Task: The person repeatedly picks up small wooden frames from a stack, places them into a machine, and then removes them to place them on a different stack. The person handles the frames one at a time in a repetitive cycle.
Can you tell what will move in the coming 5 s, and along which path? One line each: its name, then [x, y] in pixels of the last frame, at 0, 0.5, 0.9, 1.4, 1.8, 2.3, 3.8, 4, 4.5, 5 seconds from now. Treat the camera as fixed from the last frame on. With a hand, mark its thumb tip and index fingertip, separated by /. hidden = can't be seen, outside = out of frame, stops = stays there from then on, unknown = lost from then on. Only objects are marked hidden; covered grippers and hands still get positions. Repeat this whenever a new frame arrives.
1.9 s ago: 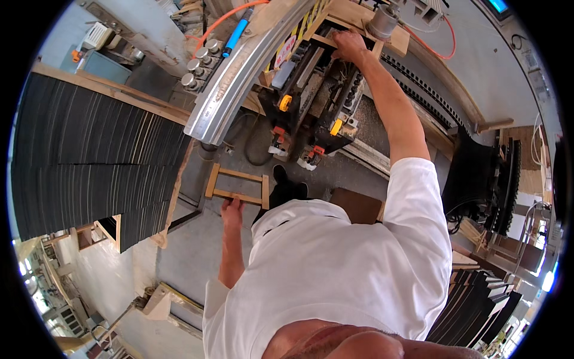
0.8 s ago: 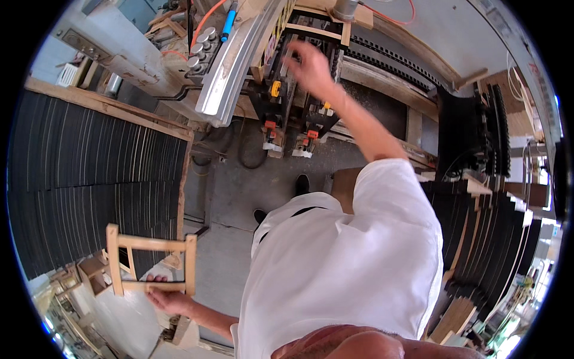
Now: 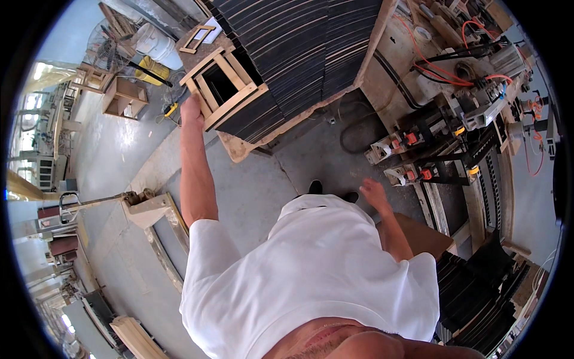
small wooden frame: [216, 85] [234, 86] stops
small wooden frame: [500, 133] [500, 133] [500, 133] [500, 133] [500, 133] [492, 124] [458, 161] [448, 155] [416, 148] [417, 156]
small wooden frame: hidden hidden hidden hidden [485, 353] [532, 251] [498, 121] stops
left hand: [194, 96]/[199, 95] [244, 95]/[229, 83] [259, 99]/[246, 82] [435, 171]/[436, 165] [489, 129]/[482, 128] [483, 122]/[476, 123] [425, 169]/[426, 161] [415, 161]/[417, 154] [386, 154]/[386, 148] [388, 159]/[387, 154]
right hand: [360, 188]/[364, 180] [377, 194]/[380, 195] [395, 202]/[399, 198] [490, 307]/[502, 308] outside [510, 279]/[517, 277] [489, 130]/[489, 124] [489, 128]/[488, 122] [491, 132]/[493, 127] [490, 130]/[492, 124]

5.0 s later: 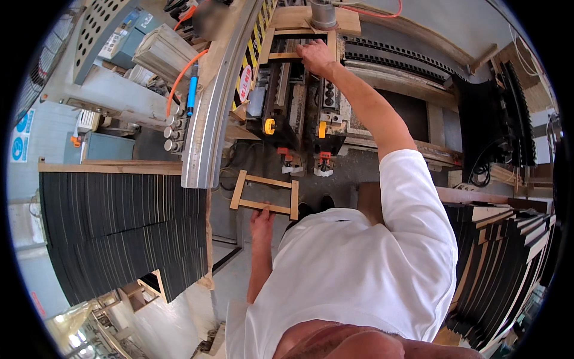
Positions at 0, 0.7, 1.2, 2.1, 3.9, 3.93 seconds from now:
small wooden frame: [265, 195] [262, 192] [228, 228] [155, 283] stops
left hand: [266, 208]/[264, 202] [266, 205]/[264, 201] [233, 250]/[226, 242] [155, 293]/[157, 288] [293, 84]/[295, 85] [292, 72]/[295, 76]
right hand: [308, 58]/[304, 51] [308, 58]/[303, 51] [301, 59]/[300, 51] [269, 243]/[268, 237] [501, 317]/[509, 314] [501, 314]/[508, 311]

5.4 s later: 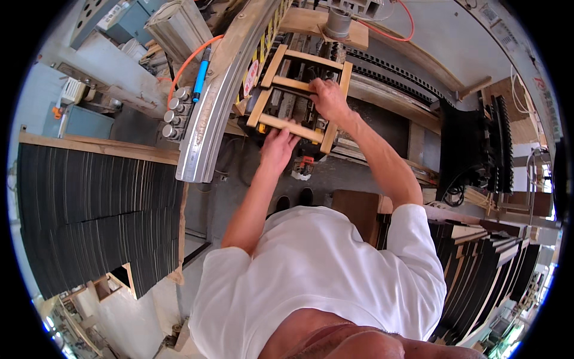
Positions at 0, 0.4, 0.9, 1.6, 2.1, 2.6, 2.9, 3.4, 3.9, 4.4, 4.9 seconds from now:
small wooden frame: [292, 112] [279, 165] [258, 181] [246, 189] [259, 186] [254, 191] [244, 196] [176, 268] [124, 287] [119, 278] [119, 278]
small wooden frame: [307, 74] [302, 60] [304, 56] [308, 48] [305, 50] [305, 48] [305, 47] [297, 49] [272, 93] stops
left hand: [286, 127]/[288, 119] [266, 189]/[266, 176] [249, 199]/[249, 189] [240, 204]/[240, 197] [251, 201]/[250, 194] [251, 205]/[249, 199] [244, 212]/[242, 204] [179, 282]/[176, 275] [122, 297]/[123, 291] [118, 274]/[109, 274] [130, 272]/[119, 270]
right hand: [314, 96]/[314, 88] [310, 77]/[308, 71] [308, 72]/[304, 67] [309, 63]/[308, 50] [303, 69]/[302, 57] [305, 67]/[303, 57] [307, 66]/[304, 53] [300, 51]/[308, 37] [218, 213]/[215, 209] [244, 224]/[242, 218] [261, 230]/[258, 222]

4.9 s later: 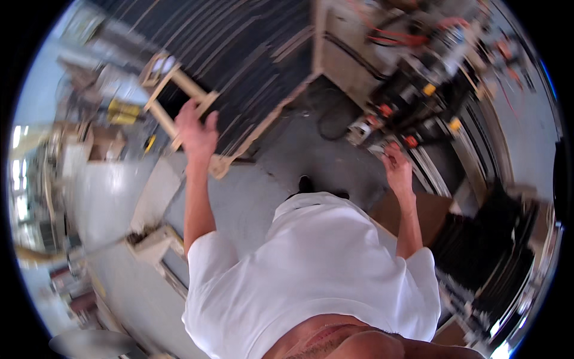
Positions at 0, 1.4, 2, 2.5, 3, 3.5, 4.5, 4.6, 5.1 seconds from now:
small wooden frame: [472, 76] [458, 64] [461, 85] [454, 100] [438, 106] [393, 105] [382, 120] [382, 119] [353, 121]
small wooden frame: hidden [522, 179] [463, 88] [462, 74] [459, 65] [461, 66] [462, 64] [465, 63] [461, 65]
left hand: [209, 112]/[195, 99] [449, 63]/[444, 66] [442, 98]/[445, 94] [430, 108]/[430, 103] [407, 118]/[406, 110] [366, 115]/[366, 109] [368, 132]/[365, 127] [370, 131]/[367, 127] [337, 139]/[335, 128]
right hand: [385, 158]/[387, 149] [510, 206]/[521, 200] [453, 103]/[458, 97] [455, 85]/[457, 79] [455, 74]/[453, 68] [455, 73]/[455, 68] [456, 74]/[456, 65] [459, 75]/[461, 67] [458, 73]/[461, 66]

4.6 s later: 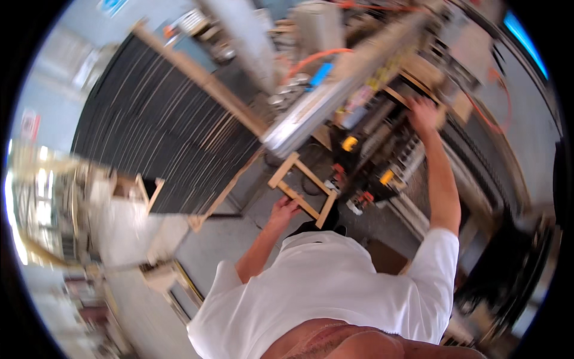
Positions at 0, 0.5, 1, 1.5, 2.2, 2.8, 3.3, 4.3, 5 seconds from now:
small wooden frame: [303, 188] [258, 198] [148, 215] [160, 178] [148, 191] stops
small wooden frame: [413, 92] [411, 97] [410, 104] [410, 104] [410, 104] [410, 104] [415, 101] [389, 131] [345, 181]
small wooden frame: hidden hidden hidden hidden hidden outside outside [399, 132] [405, 101]
left hand: [296, 201]/[297, 195] [246, 214]/[246, 204] [136, 229]/[139, 223] [147, 184]/[149, 186] [245, 213]/[251, 205] [356, 149]/[359, 147] [408, 102]/[405, 107] [379, 146]/[385, 141] [323, 198]/[329, 187]
right hand: [409, 111]/[410, 100] [410, 109]/[412, 98] [370, 109]/[376, 103] [241, 194]/[239, 184] [208, 328]/[194, 318] outside outside [393, 153]/[396, 146] [402, 117]/[400, 110]

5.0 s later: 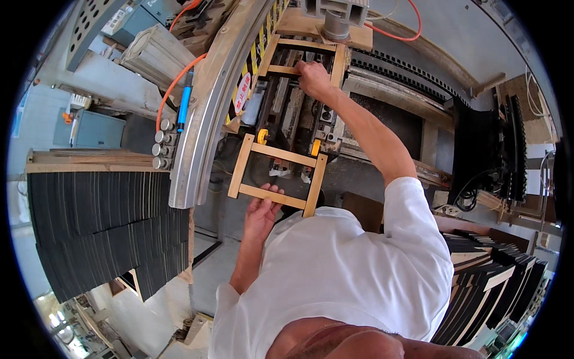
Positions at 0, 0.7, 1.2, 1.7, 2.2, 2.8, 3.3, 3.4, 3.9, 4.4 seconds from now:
small wooden frame: [278, 175] [251, 189] [251, 202] [243, 203] [185, 275] [129, 273] [121, 270] [123, 275] stops
small wooden frame: [302, 59] [309, 54] [306, 50] [309, 48] [309, 48] [307, 64] stops
left hand: [269, 199]/[269, 185] [243, 203]/[245, 194] [248, 214]/[247, 207] [246, 212]/[243, 205] [188, 289]/[183, 280] [127, 285]/[128, 280] [126, 272]/[117, 273] [137, 272]/[125, 270] [139, 272]/[128, 273] [278, 192]/[278, 180]
right hand: [306, 76]/[301, 71] [308, 72]/[306, 64] [307, 67]/[303, 57] [312, 64]/[310, 52] [310, 62]/[310, 51] [254, 153]/[255, 146] [270, 202]/[270, 196] [274, 203]/[274, 197] [297, 235]/[297, 228] [449, 335]/[464, 336]

